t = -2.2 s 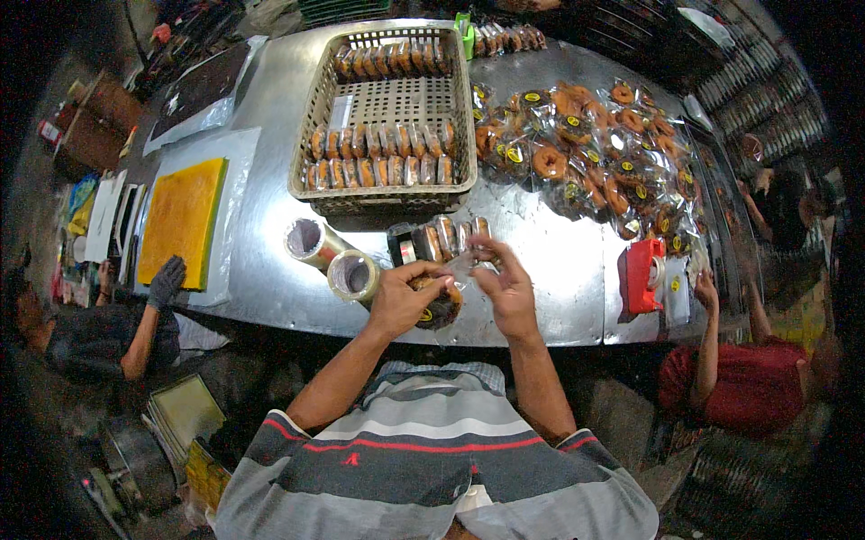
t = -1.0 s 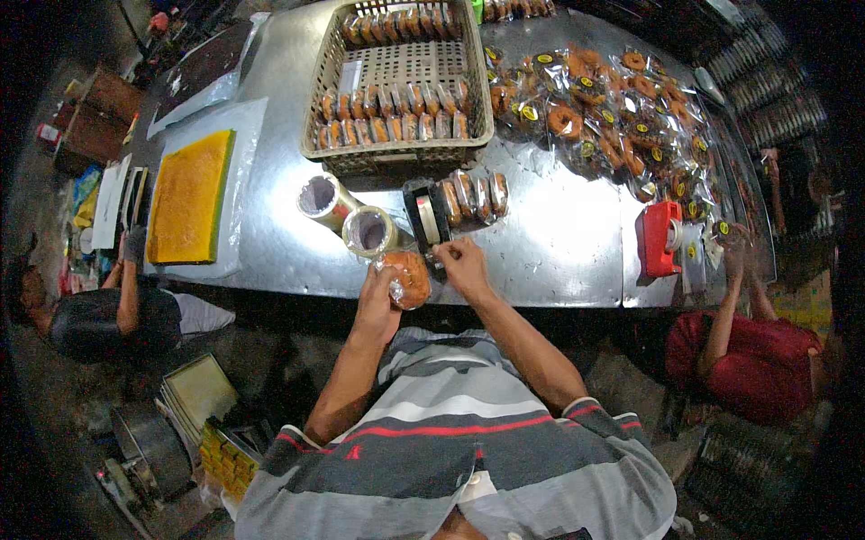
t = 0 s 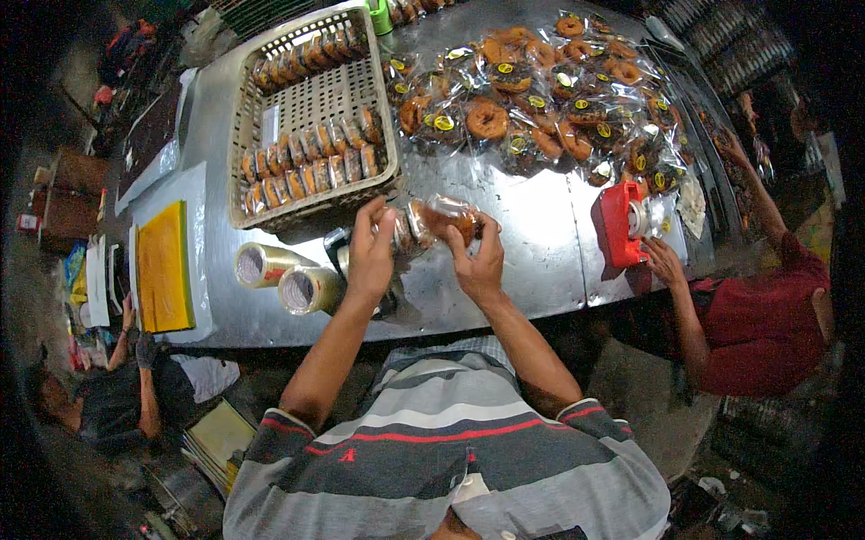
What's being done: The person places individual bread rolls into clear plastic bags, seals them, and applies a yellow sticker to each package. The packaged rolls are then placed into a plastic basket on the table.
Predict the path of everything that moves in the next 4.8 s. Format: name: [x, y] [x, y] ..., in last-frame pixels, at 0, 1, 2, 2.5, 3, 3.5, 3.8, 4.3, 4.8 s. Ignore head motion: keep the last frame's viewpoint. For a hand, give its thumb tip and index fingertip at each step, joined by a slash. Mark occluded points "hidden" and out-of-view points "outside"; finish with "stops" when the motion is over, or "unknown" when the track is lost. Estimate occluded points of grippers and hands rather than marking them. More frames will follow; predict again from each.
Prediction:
bagged ring-shaped bread roll: hidden [448, 270] [381, 323] [365, 349] [328, 330] [379, 315] [408, 305] [467, 225] [462, 218]
bagged ring-shaped bread roll: hidden hidden hidden hidden hidden hidden hidden [444, 131] [458, 221]
left hand: [395, 217]/[392, 204] [430, 231]/[444, 233] [384, 306]/[381, 298] [358, 325]/[352, 316] [327, 317]/[327, 300] [394, 327]/[397, 292] [390, 272]/[413, 273] [465, 134]/[443, 116] [467, 200]/[459, 196]
right hand: [452, 232]/[470, 212] [448, 265]/[464, 242] [389, 301]/[390, 290] [365, 342]/[366, 326] [363, 310]/[370, 310] [384, 317]/[403, 308] [410, 313]/[418, 276] [451, 235]/[466, 209] [477, 190]/[476, 194]

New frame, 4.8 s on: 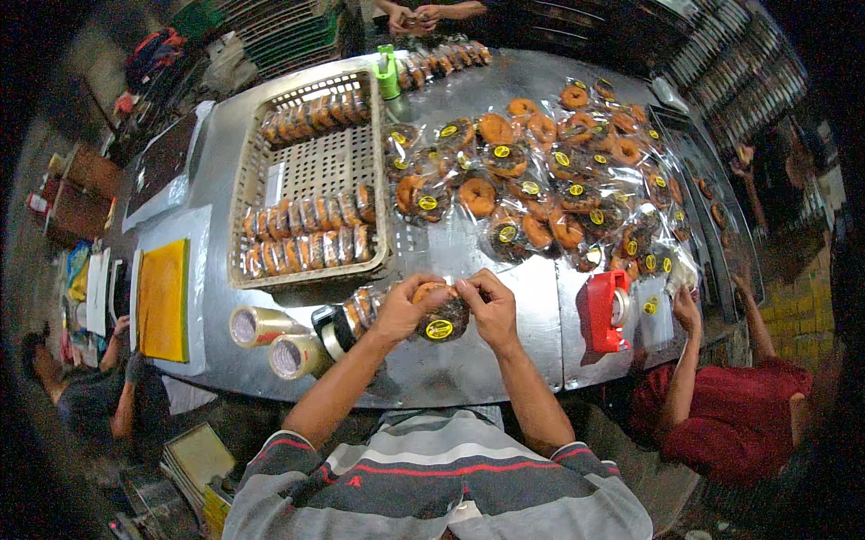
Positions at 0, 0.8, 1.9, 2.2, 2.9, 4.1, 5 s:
bagged ring-shaped bread roll: [439, 313] [373, 381] [348, 395] [322, 387] [400, 383] [456, 287] [456, 287]
bagged ring-shaped bread roll: hidden hidden hidden hidden hidden [407, 350] [355, 406]
left hand: [448, 296]/[443, 288] [369, 380]/[356, 360] [323, 387]/[332, 372] [307, 382]/[313, 367] [381, 355]/[406, 359] [384, 316]/[392, 313] [359, 373]/[359, 375]
right hand: [460, 285]/[460, 287] [372, 368]/[361, 363] [344, 376]/[363, 372] [350, 384]/[359, 384] [399, 395]/[409, 358] [420, 314]/[424, 319] [360, 365]/[365, 358]

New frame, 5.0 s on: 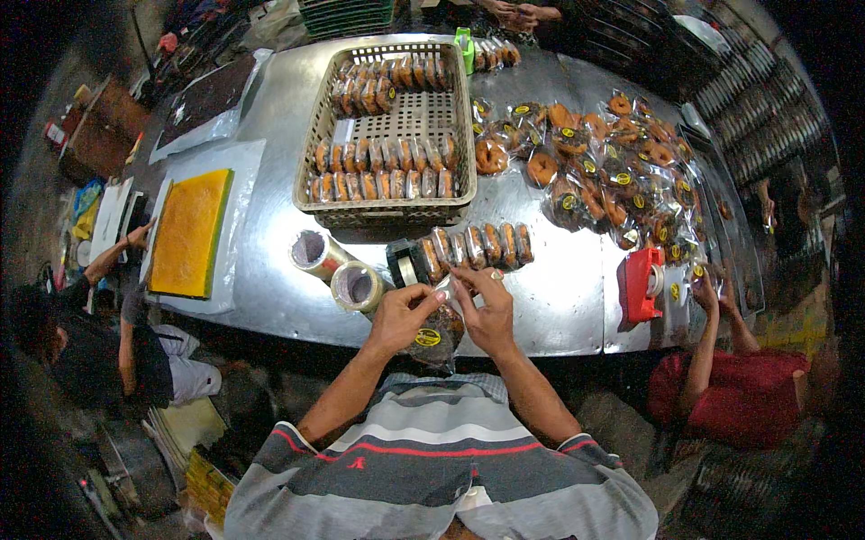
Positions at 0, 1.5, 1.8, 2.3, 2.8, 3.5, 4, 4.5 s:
bagged ring-shaped bread roll: [434, 335] [420, 316] [463, 332] [533, 254] [533, 247] [533, 237] stops
bagged ring-shaped bread roll: hidden hidden hidden [585, 202] [577, 203] [481, 298] [454, 316] [447, 314]
left hand: [442, 301]/[437, 306] [429, 332]/[421, 291] [451, 304]/[470, 315] [584, 221]/[586, 199] [566, 209]/[561, 200] [487, 300]/[493, 275] [438, 276]/[450, 278] [436, 280]/[421, 256]
right hand: [453, 287]/[457, 281] [436, 332]/[447, 337] [465, 324]/[482, 304] [518, 258]/[538, 239] [587, 258]/[576, 254] [504, 256]/[499, 255] [473, 290]/[473, 290] [461, 290]/[448, 289]

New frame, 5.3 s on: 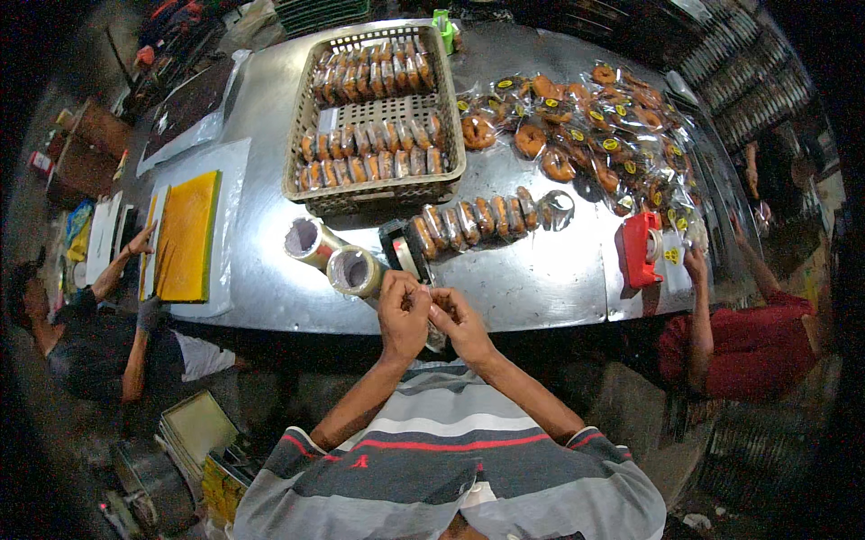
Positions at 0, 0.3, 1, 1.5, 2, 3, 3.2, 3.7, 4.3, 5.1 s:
bagged ring-shaped bread roll: [432, 324] [410, 313] [433, 293] [584, 260] [567, 228] [552, 217] stops
bagged ring-shaped bread roll: [556, 209] [556, 209] [556, 209] [556, 209] [536, 188] [468, 263] [449, 284] [432, 322] [393, 309] [469, 307]
left hand: [425, 286]/[420, 293] [399, 302]/[406, 284] [446, 312]/[436, 273] [557, 233]/[549, 221] [539, 186]/[547, 173] [489, 273]/[472, 249] [463, 280]/[457, 274] [425, 285]/[419, 293] [382, 301]/[388, 283] [473, 294]/[480, 286]
right hand: [430, 308]/[427, 295] [412, 304]/[420, 290] [448, 304]/[448, 310] [578, 266]/[590, 256] [566, 235]/[580, 226] [486, 243]/[476, 247] [477, 252]/[476, 252] [437, 292]/[443, 299] [416, 285]/[428, 292] [478, 301]/[494, 290]

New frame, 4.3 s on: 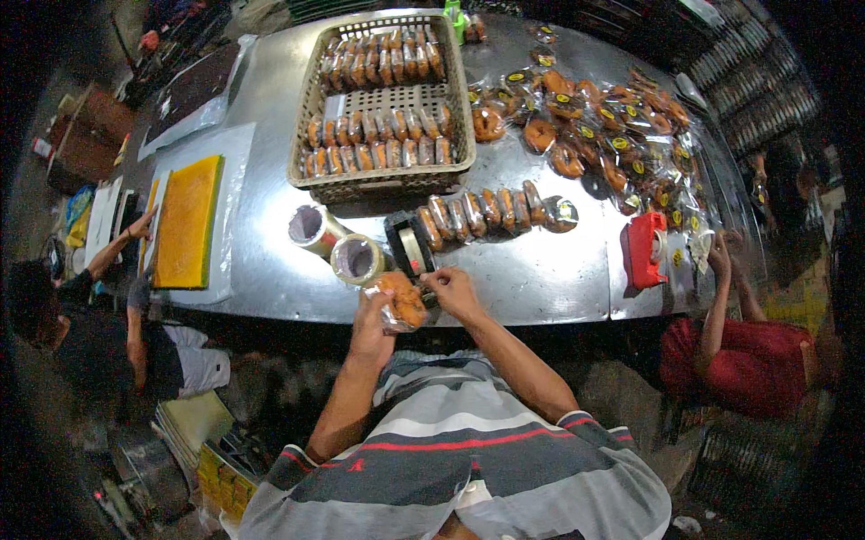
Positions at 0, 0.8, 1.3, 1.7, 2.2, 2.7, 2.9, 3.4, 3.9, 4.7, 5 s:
bagged ring-shaped bread roll: [399, 301] [475, 302] [571, 218] [548, 213] [558, 210] stops
bagged ring-shaped bread roll: hidden [545, 136] [545, 136] [536, 137] [546, 161] [493, 279] [477, 261] [475, 278] [457, 298] [412, 306] [387, 286]
left hand: [389, 292]/[395, 274] [481, 289]/[488, 281] [514, 196]/[518, 198] [534, 169]/[540, 136] [531, 166]/[530, 157] [492, 275]/[496, 262] [473, 238]/[474, 235] [485, 275]/[474, 244] [457, 270]/[455, 269] [395, 289]/[407, 277] [388, 279]/[392, 264]
right hand: [423, 278]/[433, 285] [485, 296]/[502, 286] [558, 229]/[572, 196] [527, 238]/[557, 214] [586, 191]/[571, 189] [500, 221]/[503, 210] [506, 237]/[540, 200] [486, 259]/[470, 254] [470, 279]/[471, 274] [418, 283]/[431, 282] [433, 305]/[441, 306]

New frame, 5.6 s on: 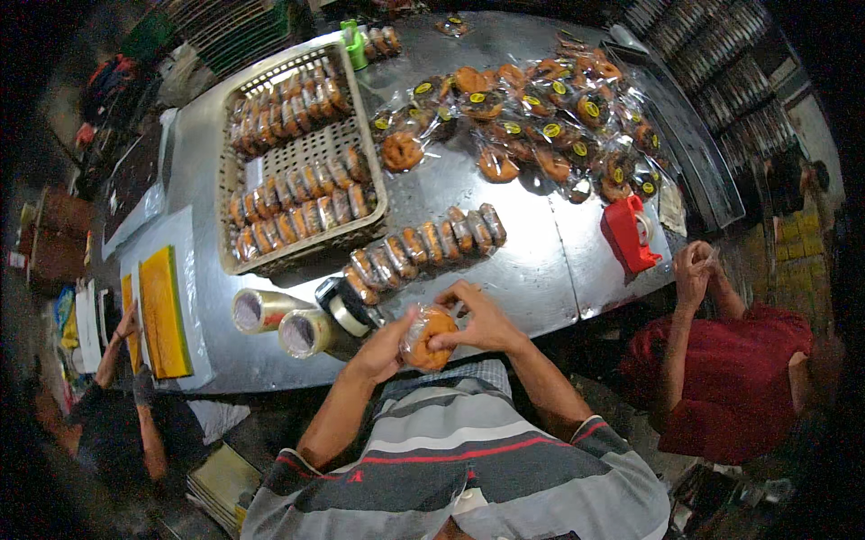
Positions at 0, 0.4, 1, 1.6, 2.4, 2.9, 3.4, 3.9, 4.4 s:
bagged ring-shaped bread roll: [428, 337] [506, 219] stops
bagged ring-shaped bread roll: hidden [464, 131] [472, 156] [415, 308] [372, 357] [374, 369] [354, 364] [359, 347] [429, 336]
left hand: [420, 315]/[438, 312] [479, 139]/[465, 147] [472, 172]/[464, 159] [403, 284]/[413, 276] [382, 346]/[376, 337] [362, 340]/[360, 344] [339, 356]/[345, 337] [371, 359]/[360, 326] [403, 312]/[425, 306]
right hand: [433, 332]/[445, 307] [502, 229]/[516, 213] [521, 206]/[515, 203] [424, 276]/[430, 276] [385, 328]/[380, 318] [372, 351]/[378, 344] [366, 336]/[383, 331] [397, 353]/[411, 351] [439, 331]/[440, 296]

